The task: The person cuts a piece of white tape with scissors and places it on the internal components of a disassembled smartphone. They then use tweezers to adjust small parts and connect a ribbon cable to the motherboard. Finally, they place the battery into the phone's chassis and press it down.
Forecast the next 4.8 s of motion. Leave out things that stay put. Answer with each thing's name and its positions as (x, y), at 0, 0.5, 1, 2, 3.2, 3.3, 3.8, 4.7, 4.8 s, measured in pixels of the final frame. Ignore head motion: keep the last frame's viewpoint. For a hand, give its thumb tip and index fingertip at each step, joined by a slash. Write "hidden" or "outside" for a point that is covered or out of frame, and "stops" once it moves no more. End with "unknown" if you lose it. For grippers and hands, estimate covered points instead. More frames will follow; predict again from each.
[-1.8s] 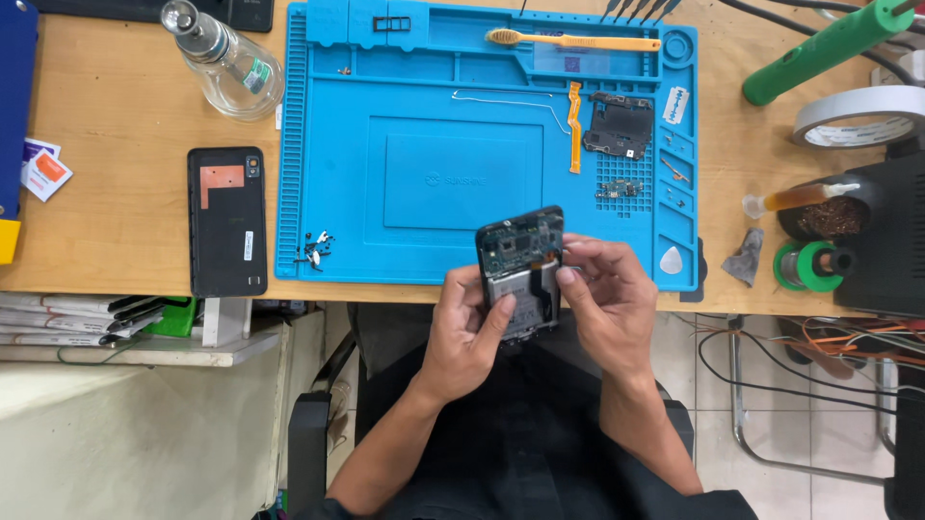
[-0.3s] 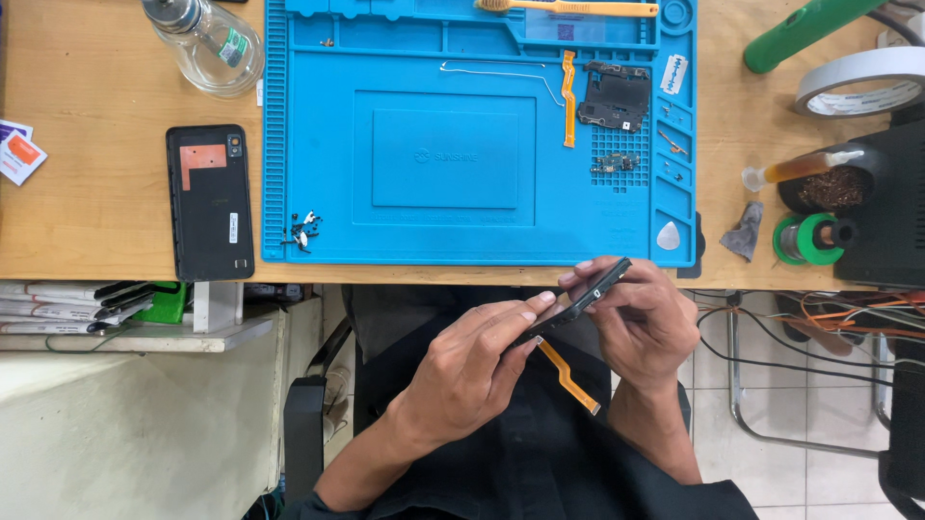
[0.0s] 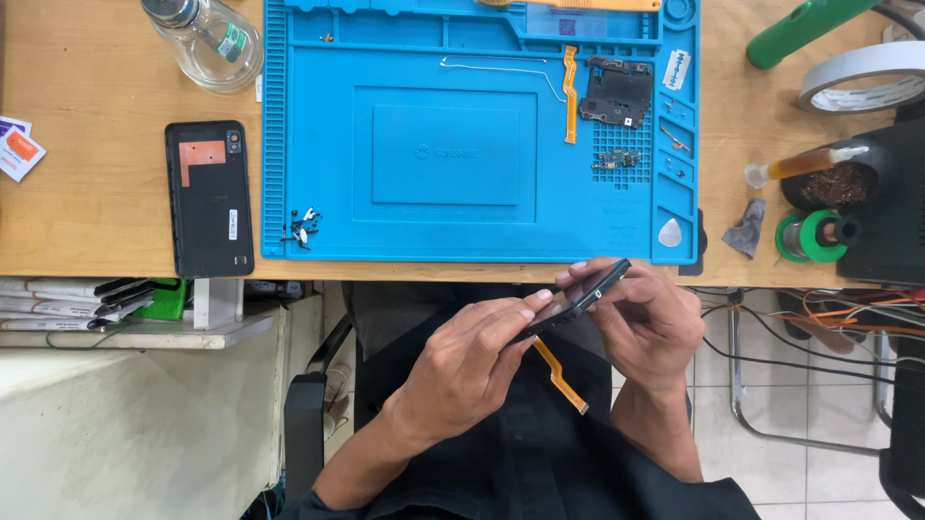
opened smartphone chassis: (569, 305) (573, 304) (575, 307) (547, 325) (473, 252) (471, 243) (479, 213) (486, 218) (487, 216)
left hand: (527, 336)/(531, 314) (523, 334)/(533, 318) (526, 339)/(535, 320) (549, 332)/(537, 317) (456, 257)/(427, 213) (457, 253)/(415, 212) (487, 255)/(417, 159) (486, 256)/(445, 178) (488, 256)/(446, 177)
right hand: (580, 296)/(594, 302) (584, 300)/(595, 303) (587, 303)/(638, 296) (565, 329)/(604, 294) (556, 302)/(564, 277) (553, 298)/(565, 266) (542, 236)/(557, 191) outside outside

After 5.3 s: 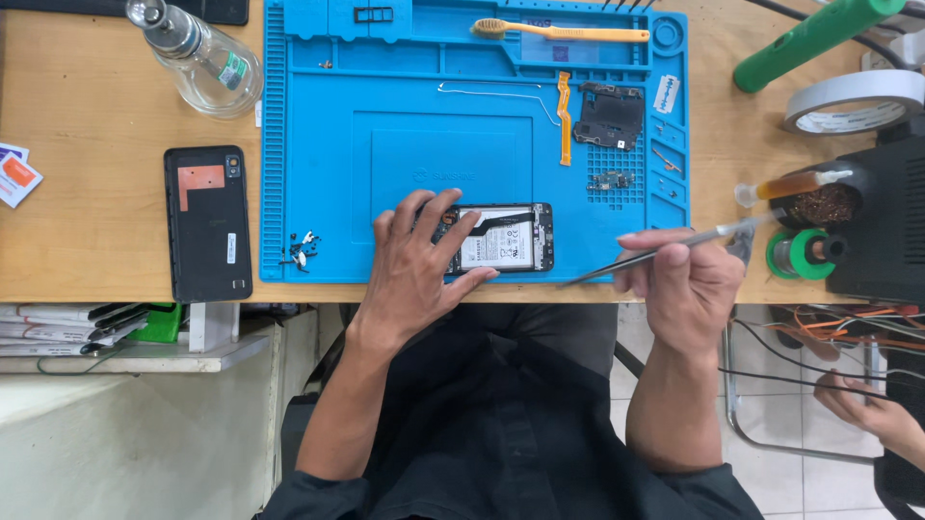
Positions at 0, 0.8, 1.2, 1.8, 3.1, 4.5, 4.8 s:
metal tweezers: (665, 250) (548, 204) (529, 204) (640, 222) (571, 279) (477, 176) (480, 178)
left hand: (492, 271)/(474, 218) (485, 275)/(482, 255) (484, 274)/(481, 256) (487, 274)/(480, 247) (486, 274)/(480, 237) (485, 267)/(445, 227) (484, 266)/(444, 226)
right hand: (675, 248)/(626, 244) (526, 206)/(516, 210) (508, 205)/(504, 207) (611, 219)/(595, 215) (548, 253)/(550, 258) (456, 214)/(467, 197) (455, 222)/(466, 203)

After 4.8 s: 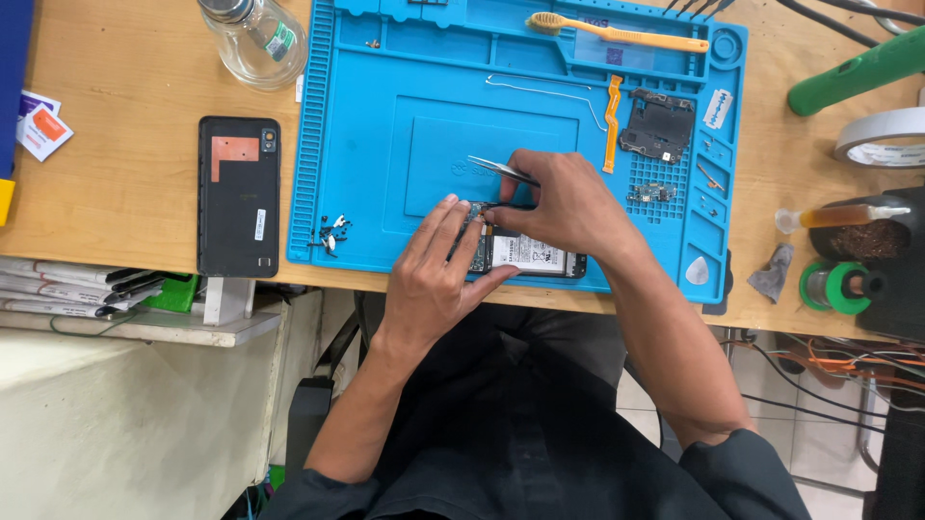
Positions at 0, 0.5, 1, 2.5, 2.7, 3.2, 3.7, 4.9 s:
metal tweezers: (523, 176) (522, 178) (521, 177) (515, 180) (513, 178) (509, 173) (510, 173) (559, 168)
left hand: (518, 267)/(481, 222) (516, 268)/(483, 222) (516, 267)/(482, 219) (519, 265)/(482, 220) (519, 264)/(482, 221) (520, 263)/(485, 221) (527, 264)/(486, 228) (516, 282)/(477, 182)
right hand: (493, 219)/(506, 201) (498, 216)/(505, 201) (493, 217)/(503, 200) (493, 224)/(502, 199) (489, 223)/(504, 200) (490, 220)/(505, 198) (489, 220)/(505, 195) (557, 173)/(545, 158)

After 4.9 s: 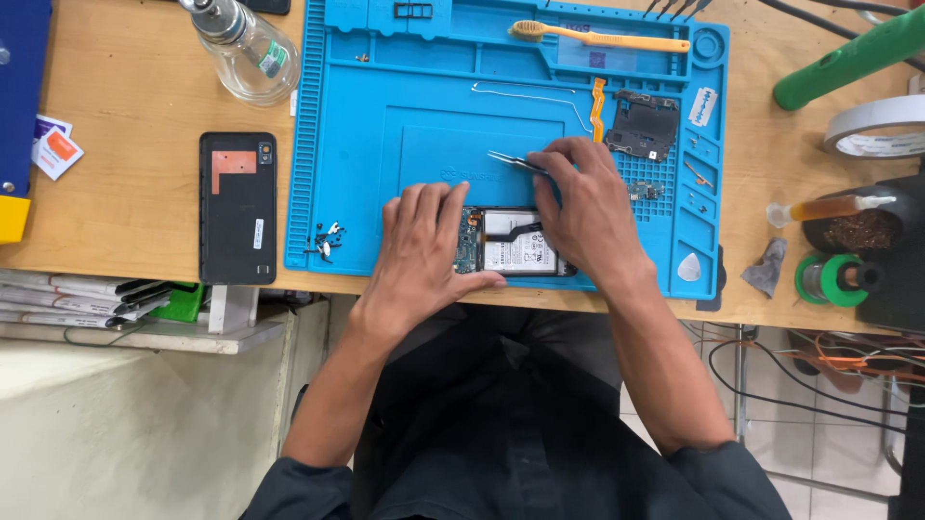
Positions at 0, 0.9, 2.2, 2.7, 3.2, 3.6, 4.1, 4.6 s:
opened smartphone chassis: (499, 241) (522, 299) (594, 354) (596, 338) stops
metal tweezers: (541, 170) (558, 182) stops
left hand: (507, 284)/(466, 187) (535, 323)/(524, 261) (552, 380)/(584, 344) (551, 370)/(577, 333) (548, 357)/(575, 319) (539, 356)/(579, 323) (543, 354)/(581, 324) (536, 360)/(576, 328)
right hand: (543, 176)/(531, 162) (572, 309)/(579, 296) (582, 347)/(626, 320) (595, 341)/(649, 321) (587, 325)/(607, 330) (598, 331)/(614, 330) (586, 322)/(630, 325) (574, 328)/(604, 307)

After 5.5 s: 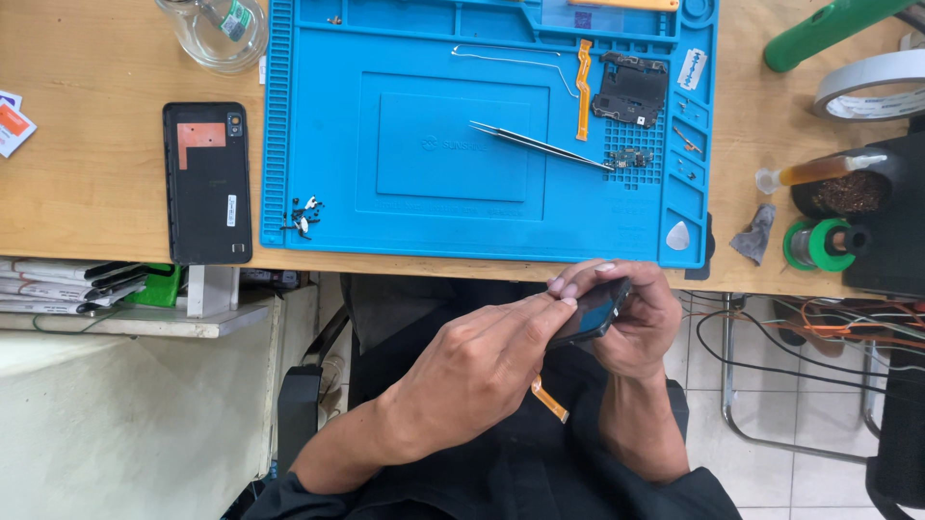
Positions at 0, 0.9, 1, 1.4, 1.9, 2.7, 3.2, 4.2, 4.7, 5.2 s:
opened smartphone chassis: (585, 313) (559, 317) (560, 322) (548, 324) (541, 331) (488, 289) (484, 269) (487, 268) (490, 267) (451, 242)
left hand: (535, 335)/(569, 304) (555, 326)/(541, 312) (555, 330)/(542, 319) (558, 341)/(526, 326) (556, 346)/(530, 322) (496, 291)/(487, 262) (490, 260)/(479, 218) (498, 267)/(489, 220) (512, 280)/(499, 229) (458, 242)/(439, 190)
right hand: (567, 317)/(600, 280) (568, 326)/(592, 286) (567, 331)/(591, 292) (570, 340)/(589, 306) (575, 345)/(602, 339) (565, 344)/(574, 313) (544, 326)/(537, 304) (536, 325)/(529, 310) (544, 322)/(535, 321) (592, 206)/(590, 193)

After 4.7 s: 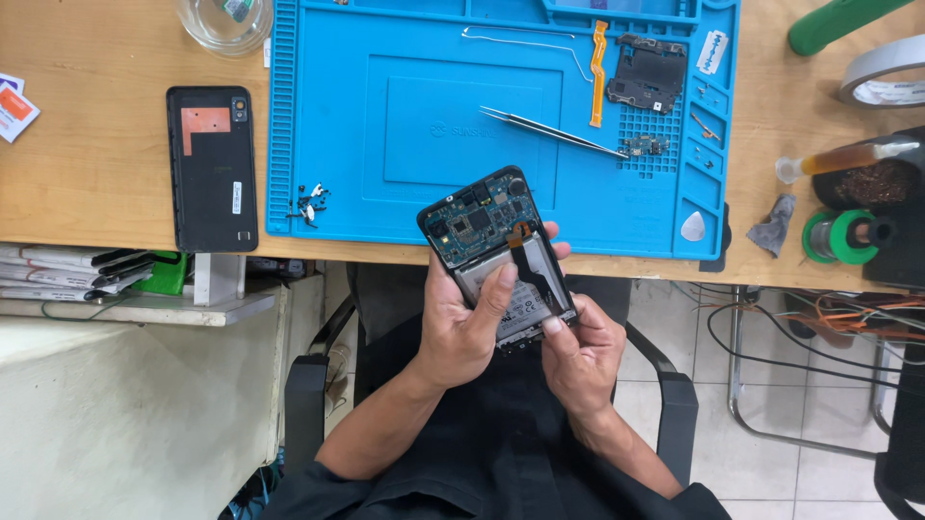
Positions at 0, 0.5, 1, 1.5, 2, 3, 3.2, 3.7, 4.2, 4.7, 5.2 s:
opened smartphone chassis: (499, 257) (459, 232) (465, 207) (472, 202) (476, 205) (476, 201) (475, 198) (477, 195) (482, 190) stops
metal tweezers: (554, 133) (554, 133) (609, 143) (591, 280) (570, 267) (611, 273) (609, 271) (587, 311) (585, 320) (588, 315) (590, 312)
left hand: (521, 271)/(508, 218) (466, 231)/(447, 178) (454, 192)/(457, 152) (462, 183)/(469, 147) (462, 178)/(476, 152) (467, 177)/(474, 149) (468, 176)/(475, 148) (471, 175)/(479, 150) (501, 171)/(489, 159) (511, 173)/(499, 160) (511, 164)/(507, 160)
right hand: (552, 313)/(543, 312) (604, 194)/(602, 181) (617, 158)/(616, 148) (553, 272)/(566, 273) (537, 264)/(542, 265) (578, 265)/(590, 266) (570, 263)/(580, 265) (557, 289)/(553, 290) (557, 303)/(554, 301) stops

